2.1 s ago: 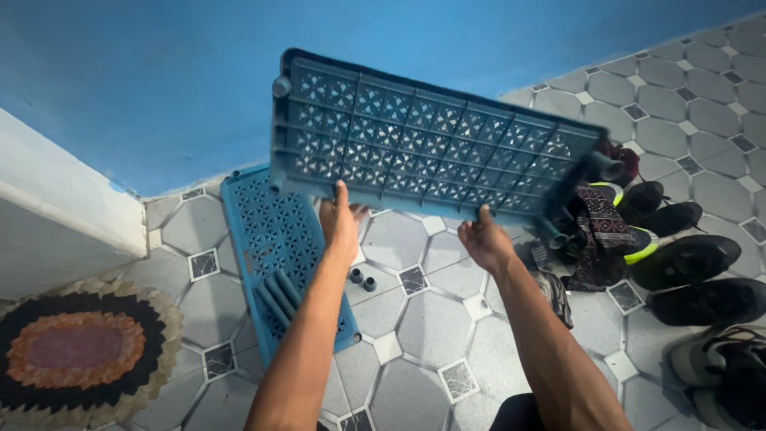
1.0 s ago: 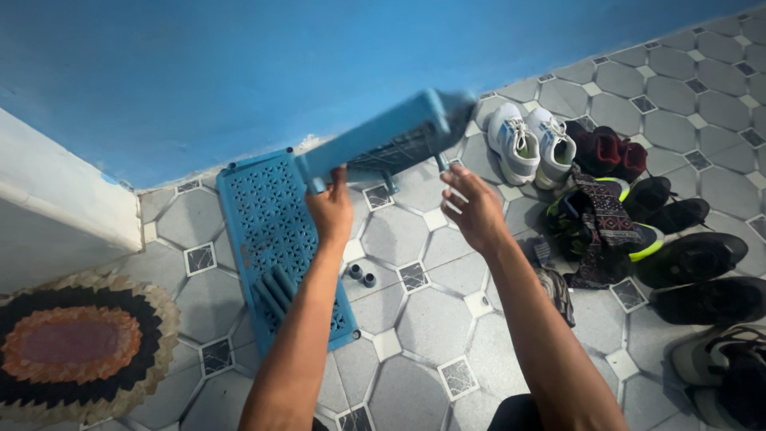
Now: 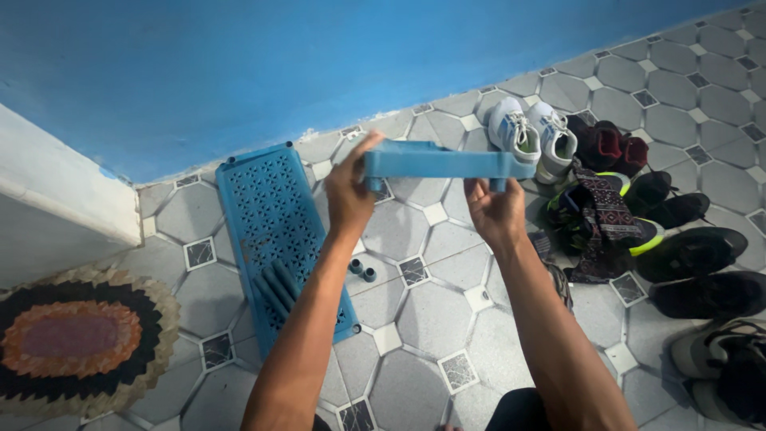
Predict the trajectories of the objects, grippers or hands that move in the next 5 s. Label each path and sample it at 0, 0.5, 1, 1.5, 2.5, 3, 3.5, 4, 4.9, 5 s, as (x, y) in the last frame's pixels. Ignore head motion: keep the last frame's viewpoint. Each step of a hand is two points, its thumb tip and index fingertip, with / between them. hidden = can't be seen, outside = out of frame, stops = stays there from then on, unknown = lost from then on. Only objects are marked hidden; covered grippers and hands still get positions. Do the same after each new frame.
blue perforated plastic shelf panel: (440, 160) (438, 165) (425, 167) (426, 162) (434, 157) (438, 157) (449, 151) stops
short blue plastic foot: (369, 274) (369, 274) (369, 274) (380, 275) (413, 196) (408, 194) (425, 185) (410, 208) (409, 204) (409, 202)
left hand: (379, 158)/(380, 135) (385, 163)/(385, 146) (378, 175)/(376, 158) (381, 173)/(380, 157) (385, 173)/(384, 149) (389, 168)/(391, 144) (402, 176)/(412, 141) (396, 171)/(403, 142) stops
right hand: (503, 170)/(484, 168) (444, 205)/(432, 198) (385, 274)/(379, 256) (383, 278)/(377, 277) (411, 202)/(406, 198) (405, 199)/(393, 196) (422, 188)/(410, 185) (409, 210)/(410, 205) (412, 206)/(407, 200) (414, 204)/(408, 199)

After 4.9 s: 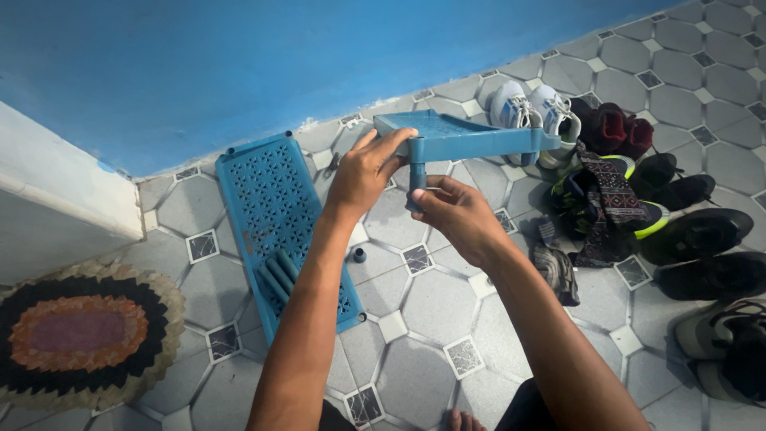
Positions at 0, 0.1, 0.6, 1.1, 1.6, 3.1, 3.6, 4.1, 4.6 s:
left hand: (402, 159)/(411, 128) (402, 159)/(411, 128) (404, 158)/(413, 128) (402, 158)/(412, 129) (403, 162)/(415, 130) (428, 220)/(427, 126) (422, 211)/(433, 134) (416, 213)/(429, 136) (414, 204)/(431, 130)
right hand: (419, 195)/(414, 189) (421, 193)/(414, 188) (419, 195)/(413, 189) (419, 193)/(413, 186) (423, 187)/(416, 180) (428, 208)/(447, 128) (437, 204)/(449, 134) (435, 211)/(443, 141) (435, 204)/(445, 132)

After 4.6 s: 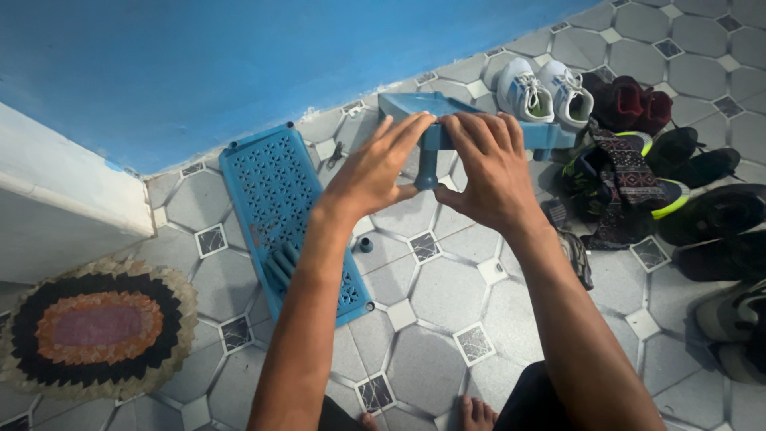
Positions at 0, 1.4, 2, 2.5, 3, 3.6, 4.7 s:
blue perforated plastic shelf panel: (467, 123) (447, 109) (434, 105) (434, 105) (437, 102) (438, 106) (440, 109)
short blue plastic foot: (427, 171) (396, 155) (391, 154) (391, 156) (387, 151) (378, 150) hidden
short blue plastic foot: (364, 244) (364, 244) (364, 244) (363, 242) (394, 241) (474, 176) (517, 135)
left hand: (417, 193)/(431, 115) (402, 179)/(390, 97) (389, 177)/(382, 99) (389, 176)/(383, 100) (386, 173)/(379, 94) (383, 172)/(371, 96) (417, 153)/(411, 94)
right hand: (439, 192)/(445, 116) (392, 228)/(380, 209) (383, 260)/(361, 237) (384, 259)/(370, 244) (397, 234)/(396, 234) (477, 160)/(495, 148) (497, 120)/(508, 103)

